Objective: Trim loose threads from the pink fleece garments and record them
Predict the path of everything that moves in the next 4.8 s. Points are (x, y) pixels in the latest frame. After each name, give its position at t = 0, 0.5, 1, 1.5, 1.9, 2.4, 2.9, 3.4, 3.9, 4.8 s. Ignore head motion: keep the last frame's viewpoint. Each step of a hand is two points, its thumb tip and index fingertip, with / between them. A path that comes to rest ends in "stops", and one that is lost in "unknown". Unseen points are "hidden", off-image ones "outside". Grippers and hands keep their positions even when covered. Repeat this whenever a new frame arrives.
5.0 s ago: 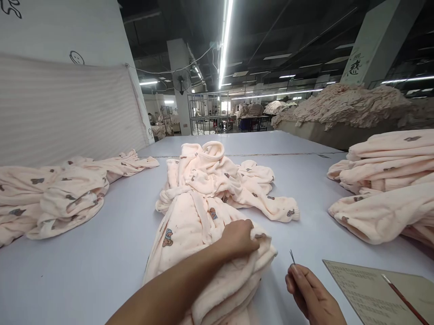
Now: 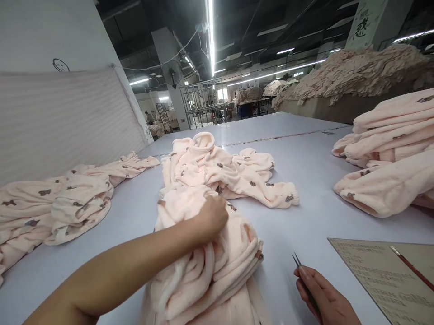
green-handled thread snips: (302, 274) (277, 256) (248, 233) (240, 244) (241, 235) (237, 255) (288, 244) (305, 259) (287, 259) (255, 237)
stack of pink fleece garments: (202, 242) (202, 243) (197, 239) (194, 238) (192, 241) (192, 239) (194, 244) (198, 247) (199, 241) (189, 241)
left hand: (223, 225)/(222, 224) (239, 231)/(243, 229) (227, 224)/(221, 233) (226, 220)/(222, 233) (226, 219)/(225, 233) (224, 222)/(213, 220) (236, 214)/(229, 217) (245, 226)/(245, 234) (251, 263)/(247, 255) (219, 230)/(217, 238)
right hand: (300, 269)/(296, 282) (259, 250)/(260, 250) (239, 231)/(239, 232) (234, 243)/(231, 241) (243, 237)/(240, 249) (227, 254)/(226, 245) (283, 250)/(279, 257) (302, 264)/(296, 274) (282, 263)/(279, 274) (245, 234)/(244, 238)

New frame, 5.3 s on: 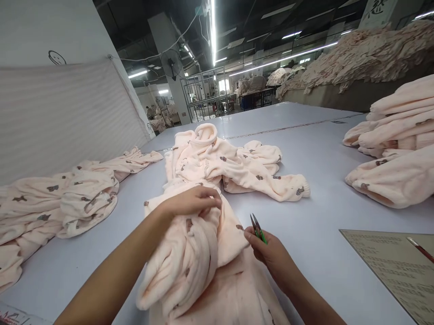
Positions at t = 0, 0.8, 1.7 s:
green-handled thread snips: (258, 230) (241, 225) (237, 233)
left hand: (225, 211)/(222, 216) (211, 212)/(214, 216) (221, 217)/(224, 224)
right hand: (242, 231)/(243, 241) (231, 221)/(227, 226) (230, 232)/(227, 233)

